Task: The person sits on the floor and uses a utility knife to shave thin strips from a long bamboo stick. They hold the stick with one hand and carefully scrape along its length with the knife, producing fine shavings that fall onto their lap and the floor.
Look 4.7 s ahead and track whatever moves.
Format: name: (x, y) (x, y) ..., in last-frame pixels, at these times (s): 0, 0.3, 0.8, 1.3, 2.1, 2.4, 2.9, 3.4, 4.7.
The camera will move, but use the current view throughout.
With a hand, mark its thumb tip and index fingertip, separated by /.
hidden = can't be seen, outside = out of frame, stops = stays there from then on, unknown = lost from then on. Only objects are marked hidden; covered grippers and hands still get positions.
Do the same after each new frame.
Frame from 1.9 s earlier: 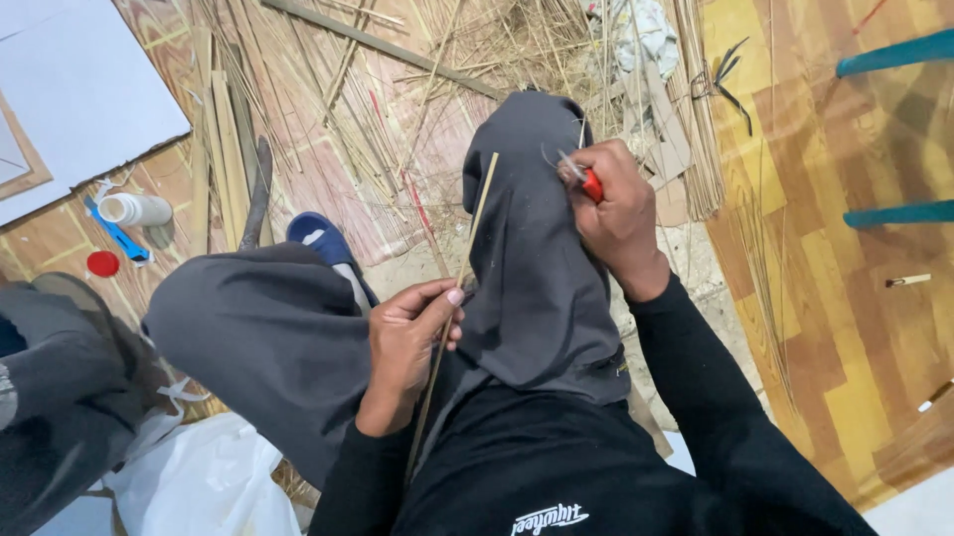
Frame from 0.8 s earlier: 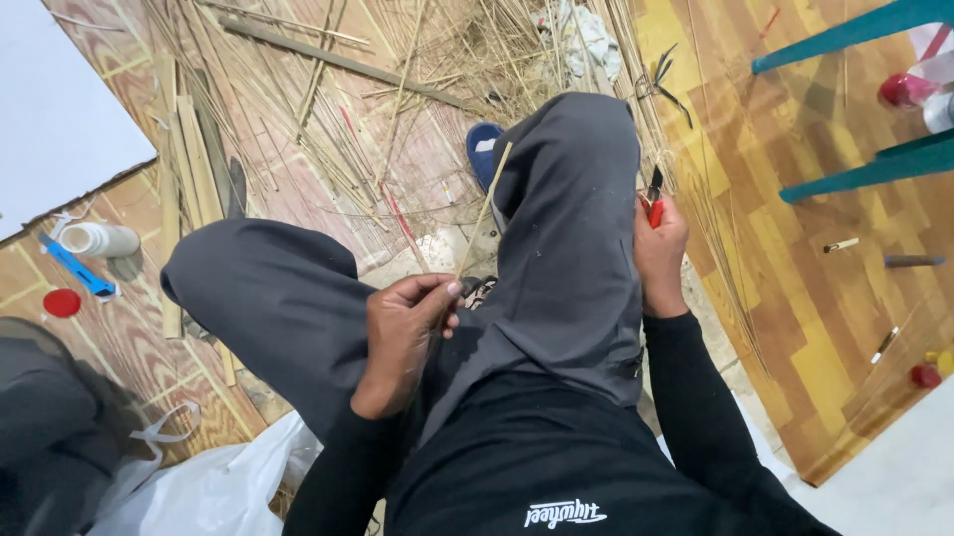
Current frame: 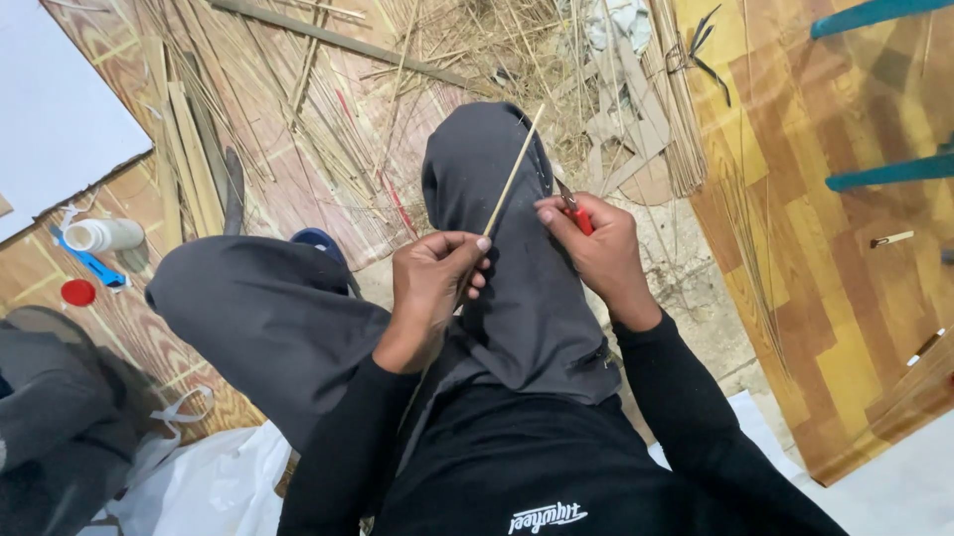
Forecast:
long thin bamboo stick: (462, 290) (479, 288) (468, 278) (471, 270) (500, 266) (489, 273) (463, 279) (464, 285) (441, 353)
red utility knife: (583, 220) (567, 204) (575, 202) (570, 209) (561, 233) (574, 208) (557, 223) (541, 226) (538, 221)
left hand: (485, 241)/(483, 241) (500, 258)/(498, 251) (479, 251)/(477, 243) (478, 246)/(478, 238) (508, 264)/(508, 257) (500, 255)/(502, 256) (481, 236)/(483, 236) (482, 240)/(487, 243) (458, 301)/(464, 299)
right hand: (539, 209)/(539, 201) (525, 203)/(526, 198) (544, 190)/(544, 165) (562, 206)/(558, 184) (515, 237)/(520, 231) (531, 203)/(534, 201) (542, 217)/(537, 188) (513, 238)/(509, 214) (510, 231)/(511, 209)

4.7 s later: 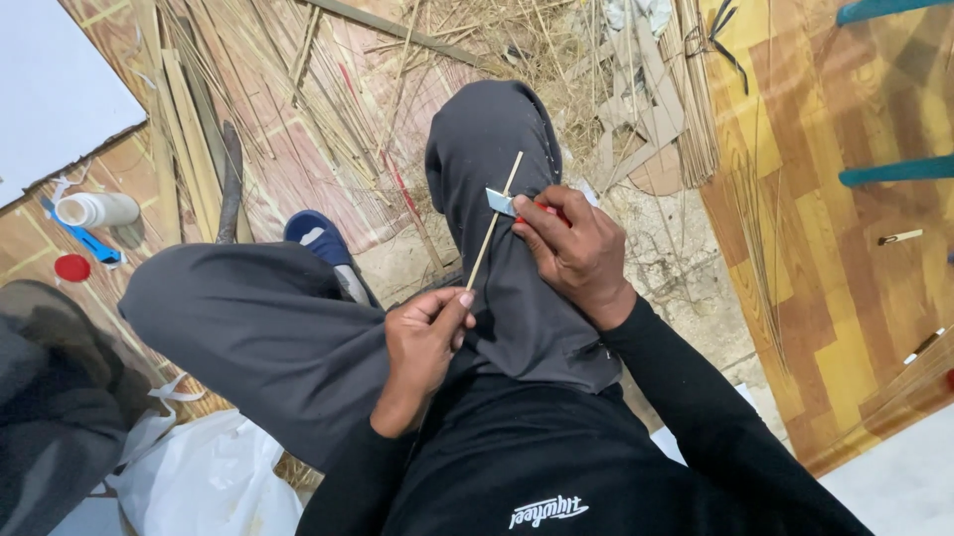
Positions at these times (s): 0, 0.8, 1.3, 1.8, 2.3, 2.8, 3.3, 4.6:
long thin bamboo stick: (446, 345) (453, 297) (461, 288) (428, 375) (412, 365) (416, 371) (411, 356) (417, 284)
left hand: (464, 294)/(470, 292) (468, 248)/(478, 250) (479, 234)/(486, 232) (444, 316)/(453, 314) (419, 306)/(427, 304) (424, 302)/(431, 300) (414, 296)/(424, 296) (429, 225)/(432, 207)
right hand: (516, 224)/(518, 202) (518, 230)/(519, 205) (516, 212)/(516, 190) (524, 204)/(527, 179) (529, 204)/(532, 179) (535, 203)/(539, 181) (535, 201)/(540, 173) (531, 192)/(533, 167)

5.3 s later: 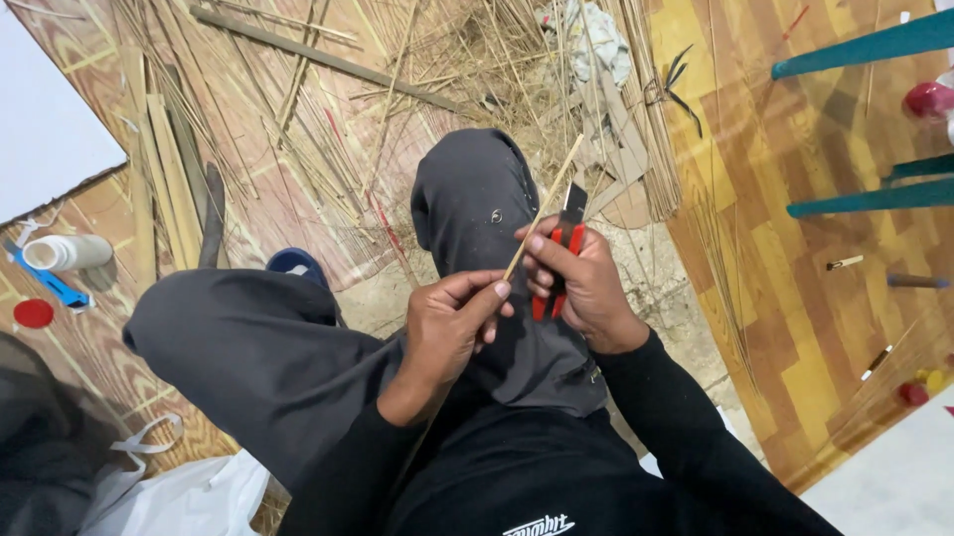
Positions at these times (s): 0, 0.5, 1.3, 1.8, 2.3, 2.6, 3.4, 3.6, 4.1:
long thin bamboo stick: (480, 319) (464, 318) (455, 327) (455, 329) (452, 334) (443, 359) (429, 381) (447, 326) (449, 323)
red utility knife: (563, 249) (561, 230) (528, 265) (528, 265) (525, 264) (528, 260) (535, 263) (530, 264) (528, 254)
left hand: (505, 284)/(507, 272) (489, 274)/(491, 262) (472, 269)/(473, 258) (474, 271)/(477, 269) (474, 277)/(474, 271) (466, 301)/(466, 293) (445, 321)/(446, 310) (473, 263)/(471, 255) (466, 265)/(464, 247)
right hand: (528, 240)/(521, 233) (536, 218)/(528, 209) (502, 274)/(501, 252) (502, 272)/(500, 252) (499, 271)/(497, 251) (503, 266)/(502, 246) (520, 256)/(517, 233) (506, 265)/(507, 241) (515, 247)/(512, 222)

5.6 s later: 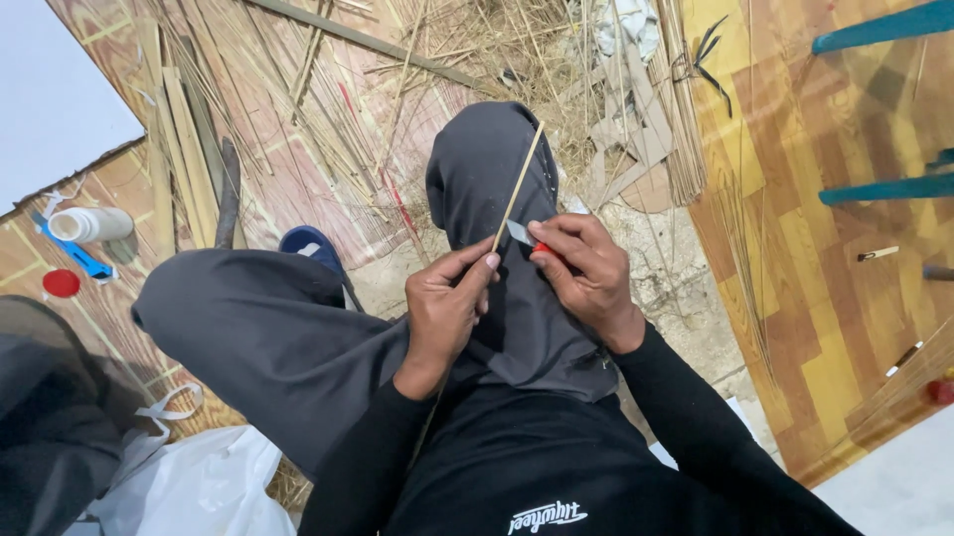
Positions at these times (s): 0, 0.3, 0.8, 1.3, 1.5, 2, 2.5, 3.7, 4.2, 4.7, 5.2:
long thin bamboo stick: (465, 317) (466, 317) (464, 311) (477, 301) (470, 304) (470, 316) (466, 314) (471, 309) (468, 312) (449, 353) (456, 340)
left hand: (491, 256)/(490, 236) (496, 251)/(497, 235) (491, 252)/(489, 237) (496, 255)/(492, 231) (488, 255)/(486, 232) (492, 256)/(490, 235) (490, 248)/(490, 232) (495, 248)/(496, 236) (490, 253)/(489, 239) (475, 289)/(472, 269) (480, 280)/(479, 259)
right hand: (534, 250)/(534, 226) (519, 255)/(520, 231) (515, 251)/(513, 228) (549, 237)/(542, 212) (542, 243)/(539, 216) (526, 252)/(524, 231) (518, 251)/(517, 229) (520, 252)/(517, 232) (517, 248)/(515, 227) (517, 244)/(517, 221) (520, 239)/(520, 216)

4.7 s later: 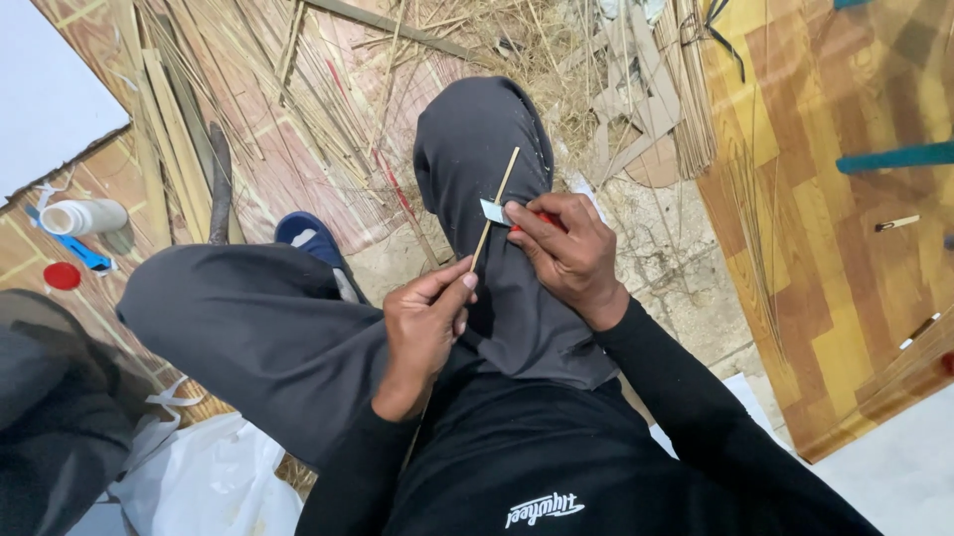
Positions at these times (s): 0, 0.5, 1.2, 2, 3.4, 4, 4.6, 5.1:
long thin bamboo stick: (444, 342) (451, 329) (451, 312) (440, 344) (437, 344) (424, 374) (448, 314) (420, 396)
left hand: (469, 276)/(466, 256) (474, 267)/(473, 245) (469, 248)/(471, 229) (459, 278)/(462, 257) (456, 276)/(461, 256) (437, 308)/(443, 287) (465, 245)/(472, 227) (430, 326)/(439, 306)

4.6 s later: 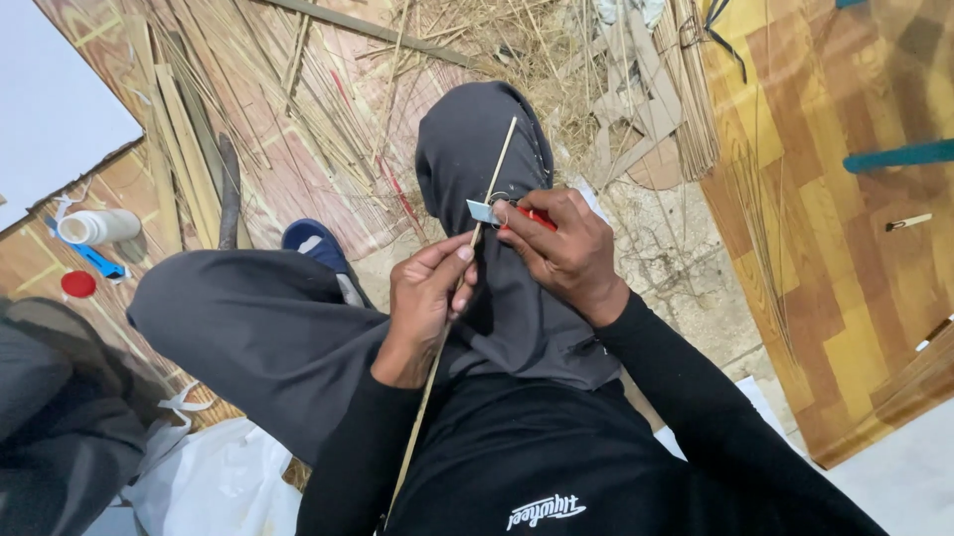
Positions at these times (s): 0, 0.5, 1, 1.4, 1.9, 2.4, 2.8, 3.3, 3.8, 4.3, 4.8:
long thin bamboo stick: (449, 317) (422, 399) (461, 290) (452, 307) (437, 353) (453, 302) (435, 365) (437, 368) (422, 384) (458, 336) (460, 360)
red utility knife: (532, 219) (532, 220) (539, 219) (530, 218) (531, 222) (534, 215) (533, 214) (538, 212) (533, 213) (568, 239) (554, 228)
left hand: (465, 249)/(472, 231) (432, 329)/(441, 310) (481, 220)/(487, 207) (468, 243)/(475, 227) (455, 283)/(462, 266) (472, 237)/(479, 223) (451, 300)/(458, 281) (454, 300)/(462, 281) (431, 318)/(437, 297) (481, 294)/(473, 270) (486, 307)/(483, 287)
right hand: (501, 228)/(500, 208) (509, 226)/(509, 203) (509, 227)/(506, 207) (501, 226)/(499, 204) (503, 232)/(498, 211) (503, 224)/(502, 201) (507, 220)/(505, 197) (511, 219)/(509, 196) (511, 210)/(511, 185) (542, 222)/(532, 209) (525, 199)/(516, 207)

